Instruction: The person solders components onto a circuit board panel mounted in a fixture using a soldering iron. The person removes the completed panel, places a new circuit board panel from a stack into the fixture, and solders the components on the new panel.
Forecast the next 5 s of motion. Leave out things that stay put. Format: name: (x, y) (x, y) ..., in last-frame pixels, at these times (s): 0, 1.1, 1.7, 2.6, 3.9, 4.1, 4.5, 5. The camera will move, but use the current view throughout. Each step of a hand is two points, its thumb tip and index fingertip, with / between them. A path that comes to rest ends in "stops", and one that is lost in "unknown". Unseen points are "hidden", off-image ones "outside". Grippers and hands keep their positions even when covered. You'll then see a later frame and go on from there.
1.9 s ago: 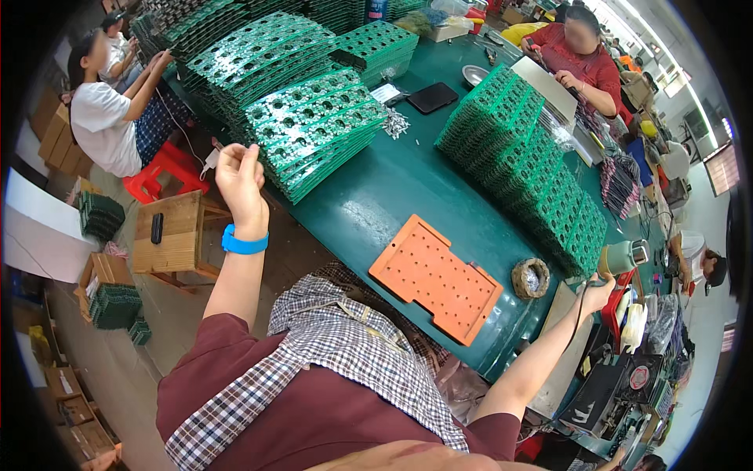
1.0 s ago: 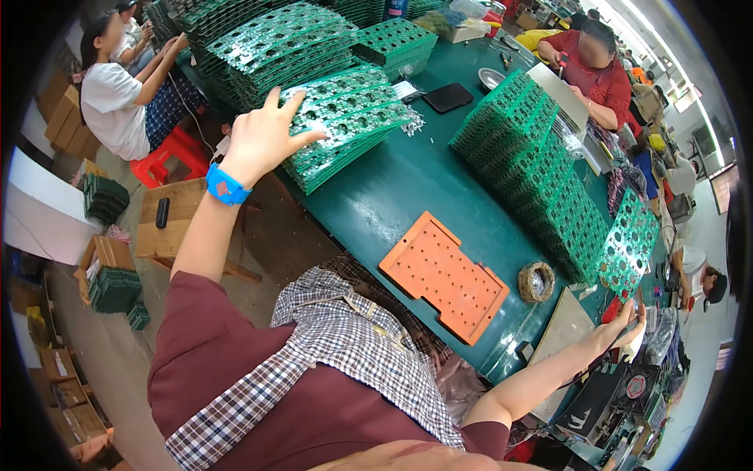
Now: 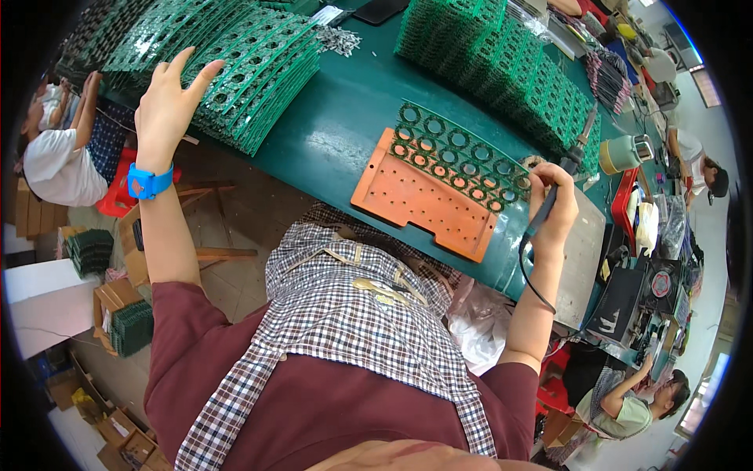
green circuit board panel: (459, 157) (434, 197) stops
soldering iron: (557, 186) (521, 224) (562, 346) (526, 241) (549, 338) (549, 335) (519, 261) (513, 248)
gray rectangular board: (576, 259) (576, 259) (576, 259) (423, 201) (569, 254) stops
left hand: (213, 61)/(185, 49) (371, 219)/(393, 195) (312, 163)/(323, 155) (347, 155)/(350, 138) (374, 69)/(379, 71) (429, 34)/(435, 22) (473, 198)/(479, 192) (471, 202)/(481, 193)
right hand: (532, 175)/(540, 167) (499, 242)/(504, 231) (565, 318)/(567, 331) (506, 243)/(514, 241) (560, 328)/(562, 333) (560, 327)/(562, 311) (515, 254)/(520, 248) (506, 240)/(512, 231)

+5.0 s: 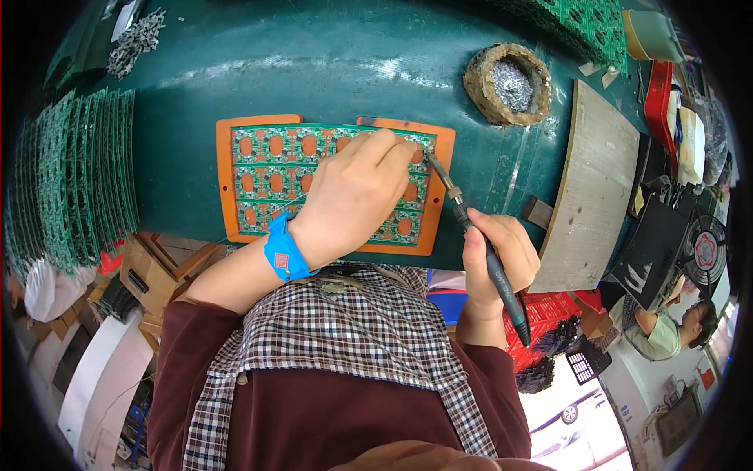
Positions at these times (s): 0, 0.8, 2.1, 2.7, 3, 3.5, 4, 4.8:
soldering iron: (478, 241) (470, 272) (449, 302) (460, 280) (456, 276) (463, 246) (450, 240) (443, 296)
thin solder wire: (421, 153) (417, 190) (396, 227) (400, 197) (404, 195) (406, 155) (392, 151) (383, 213)
left hand: (399, 167)/(413, 149) (388, 214)/(405, 187) (368, 242)/(383, 228) (373, 210)/(383, 199) (380, 209)/(392, 195) (385, 168)/(397, 157) (378, 166)/(381, 154) (361, 219)/(372, 209)
right hand: (467, 224)/(476, 211) (463, 255)/(468, 241) (445, 288)/(444, 275) (459, 268)/(458, 253) (452, 262)/(453, 246) (459, 228)/(460, 212) (444, 221)/(446, 206) (444, 285)/(441, 270)

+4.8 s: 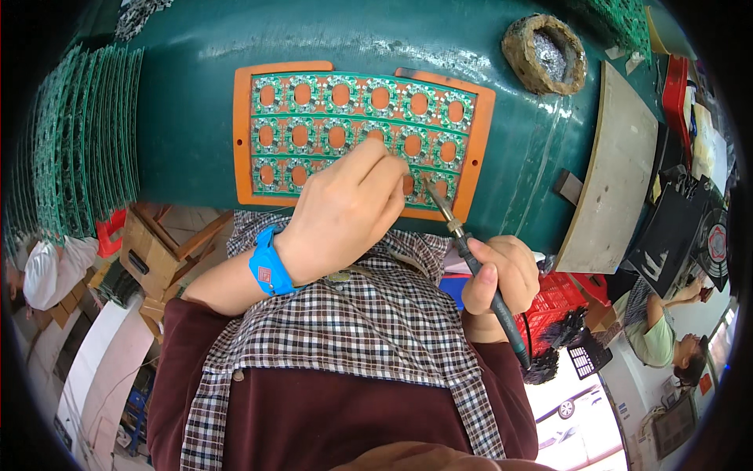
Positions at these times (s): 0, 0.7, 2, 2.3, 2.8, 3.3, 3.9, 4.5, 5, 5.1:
soldering iron: (476, 266) (455, 274) (468, 207) (461, 209) (455, 247) (454, 243) (453, 270) (450, 278) (458, 256) (457, 242)
thin solder wire: (414, 174) (400, 189) (397, 104) (395, 109) (391, 147) (389, 140) (390, 176) (385, 183) (389, 162) (390, 144)
left hand: (389, 180)/(402, 169) (378, 198)/(383, 189) (377, 120)/(377, 106) (379, 126)/(380, 112) (374, 155)/(378, 145) (364, 156)/(374, 138) (359, 187)/(373, 171) (360, 195)/(370, 176) (368, 176)/(377, 163) (368, 160)/(376, 144)
right hand: (479, 255)/(475, 238) (452, 262)/(449, 247) (466, 190)/(467, 171) (457, 196)/(456, 176) (454, 235)/(448, 217) (445, 222)/(449, 203) (457, 259)/(455, 243) (449, 263)/(447, 247) (457, 246)/(455, 227) (455, 231)/(455, 213)

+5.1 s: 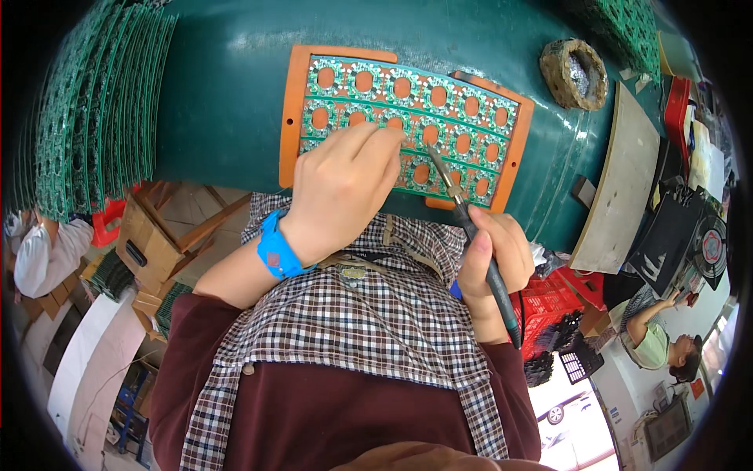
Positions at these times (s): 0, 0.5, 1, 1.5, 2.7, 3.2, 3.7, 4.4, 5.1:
soldering iron: (475, 239) (483, 208) (473, 195) (459, 193) (464, 229) (471, 254) (458, 259) (447, 262) (468, 238)
thin solder wire: (413, 140) (414, 105) (408, 94) (408, 95) (413, 129) (400, 141) (404, 163) (394, 171) (393, 123)
left hand: (390, 154)/(400, 139) (392, 126)/(399, 109) (388, 107)/(392, 93) (392, 108)/(394, 96) (392, 143)/(402, 129) (381, 158)/(390, 143) (382, 177)/(393, 165) (372, 179)/(378, 170) (372, 140)/(376, 128)
right hand: (474, 228)/(474, 210) (476, 198)/(481, 177) (467, 180)/(469, 160) (453, 180)/(456, 158) (463, 212)/(463, 194) (471, 235)/(470, 218) (456, 240)/(452, 228) (444, 244)/(442, 229) (473, 226)/(470, 206)

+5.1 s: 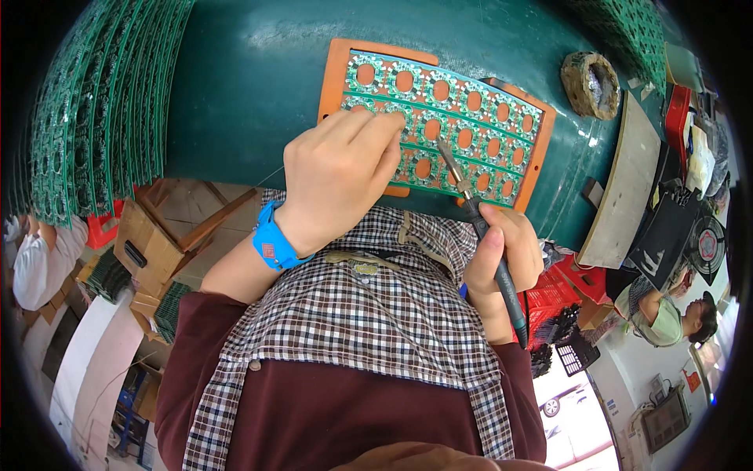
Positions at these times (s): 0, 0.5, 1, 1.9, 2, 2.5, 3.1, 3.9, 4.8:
soldering iron: (486, 237) (478, 249) (488, 226) (485, 194) (483, 194) (472, 192) (490, 211) (486, 202) (465, 255)
thin solder wire: (413, 121) (406, 159) (410, 129) (422, 94) (425, 98) (412, 91) (410, 107) (426, 101) (398, 156)
left hand: (390, 138)/(396, 126) (382, 164)/(389, 154) (387, 146)/(394, 136) (401, 106)/(404, 97) (403, 107)/(409, 98) (394, 99)/(401, 90) (388, 120)/(396, 106) (403, 115)/(413, 100) (374, 166)/(383, 152)
right hand: (491, 226)/(487, 206) (474, 238)/(473, 227) (490, 218)/(488, 202) (485, 173)/(488, 155) (481, 174)/(483, 158) (469, 172)/(470, 156) (496, 207)/(494, 187) (493, 186)/(488, 170) (471, 239)/(468, 226)

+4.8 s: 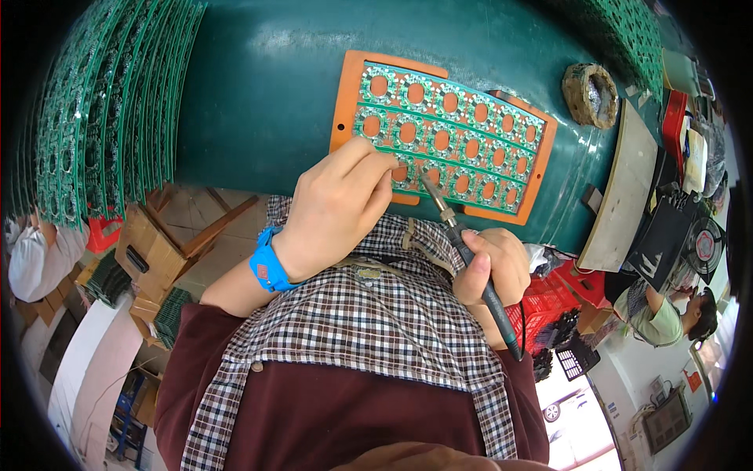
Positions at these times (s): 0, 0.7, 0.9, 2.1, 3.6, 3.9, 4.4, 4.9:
soldering iron: (471, 260) (463, 256) (470, 252) (492, 212) (473, 235) (465, 248) (454, 253) (472, 238)
thin solder wire: (406, 165) (399, 165) (412, 164) (422, 111) (413, 133) (410, 161) (394, 162) (404, 136)
left hand: (382, 175)/(392, 161) (380, 175)/(385, 164) (392, 175)/(399, 163) (401, 126)/(404, 113) (397, 147)/(397, 141) (393, 168)/(397, 160) (376, 171)/(382, 161) (383, 144)/(385, 133)
right hand: (476, 245)/(473, 233) (460, 243)/(458, 229) (470, 242)/(467, 227) (487, 199)/(491, 183) (472, 225)/(469, 210) (464, 238)/(462, 226) (449, 238)/(448, 227) (472, 230)/(472, 216)

